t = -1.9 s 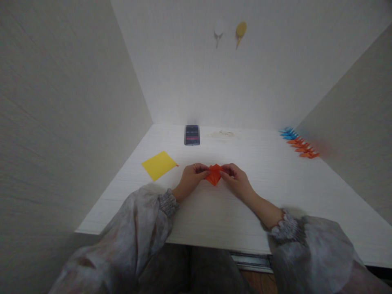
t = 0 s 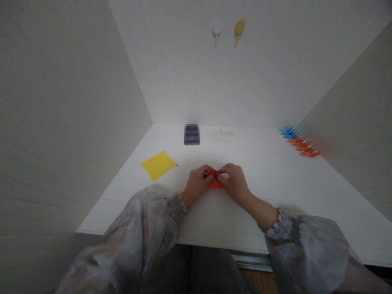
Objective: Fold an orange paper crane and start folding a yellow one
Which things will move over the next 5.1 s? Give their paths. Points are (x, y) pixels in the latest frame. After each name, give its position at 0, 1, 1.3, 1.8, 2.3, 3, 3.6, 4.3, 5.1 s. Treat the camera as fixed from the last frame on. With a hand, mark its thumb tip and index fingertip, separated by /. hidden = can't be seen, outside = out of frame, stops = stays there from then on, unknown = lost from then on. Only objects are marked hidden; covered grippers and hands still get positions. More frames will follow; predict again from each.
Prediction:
left hand: (214, 174)/(215, 174) (210, 172)/(214, 170) (210, 168)/(215, 169) (208, 165)/(214, 168) (211, 166)/(215, 169) (211, 169)/(216, 172) (214, 173)/(211, 171) stops
right hand: (219, 174)/(217, 175) (218, 178)/(212, 174) (217, 178)/(211, 171) (216, 179)/(210, 172) (216, 179)/(211, 170) (216, 174)/(216, 174) stops

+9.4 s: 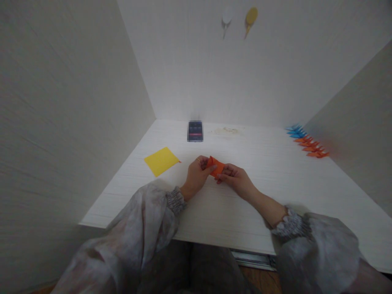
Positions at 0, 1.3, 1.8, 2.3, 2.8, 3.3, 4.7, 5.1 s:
orange folded origami paper: (216, 167) (219, 170) (216, 171) (214, 171) (217, 173) (216, 172) (219, 182) (220, 183)
left hand: (216, 166)/(212, 162) (220, 169)/(212, 161) (216, 167)/(207, 161) (214, 167)/(206, 161) (218, 169)/(211, 163) (216, 168)/(208, 162) (221, 182)/(222, 179) (224, 181)/(224, 181)

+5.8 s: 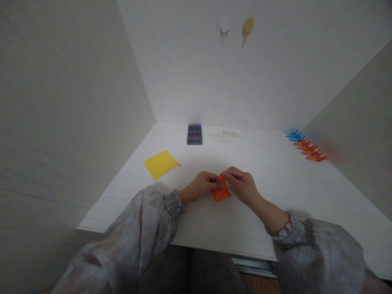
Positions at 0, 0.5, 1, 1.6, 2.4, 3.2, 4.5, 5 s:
left hand: (226, 187)/(225, 188) (226, 192)/(226, 192) (226, 189)/(226, 190) (225, 192)/(225, 192) (225, 195)/(226, 194) (224, 188)/(224, 189) (224, 182)/(223, 182) (222, 179)/(222, 179)
right hand: (224, 174)/(223, 179) (229, 169)/(226, 172) (225, 173)/(226, 179) (227, 172)/(224, 173) (226, 177)/(225, 178) (223, 175)/(224, 177) stops

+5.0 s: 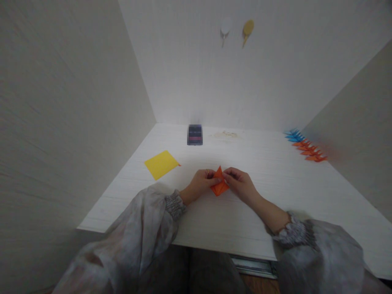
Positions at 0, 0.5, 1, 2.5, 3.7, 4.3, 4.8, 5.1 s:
left hand: (223, 180)/(222, 180) (222, 175)/(220, 176) (219, 171)/(217, 173) (223, 181)/(218, 174) (225, 183)/(215, 169) (225, 187)/(216, 170) (223, 177)/(218, 166) (221, 181)/(222, 171)
right hand: (223, 174)/(222, 177) (222, 177)/(223, 180) (221, 178)/(221, 176) (224, 179)/(226, 170) (226, 173)/(227, 167) (228, 171)/(230, 166) (229, 171)/(231, 166) (227, 174)/(227, 168)

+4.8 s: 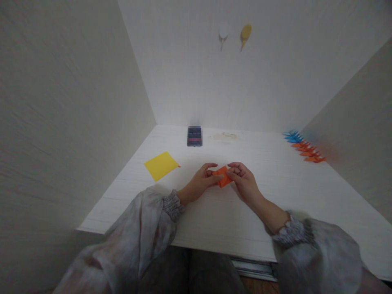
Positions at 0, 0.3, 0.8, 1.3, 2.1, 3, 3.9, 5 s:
orange folded origami paper: (223, 176) (223, 180) (220, 180) (221, 179) (220, 182) (219, 200) (219, 199) (218, 193)
left hand: (222, 178)/(218, 166) (221, 181)/(222, 171) (218, 172)/(221, 170) (220, 177)/(217, 172) (223, 180)/(217, 173) (223, 201)/(223, 184) (223, 200)/(221, 183) (221, 192)/(217, 178)
right hand: (228, 171)/(230, 166) (226, 174)/(226, 168) (225, 177)/(222, 173) (225, 174)/(225, 170) (223, 176)/(224, 175) (229, 185)/(226, 182) (230, 179)/(227, 177) (223, 176)/(225, 178)

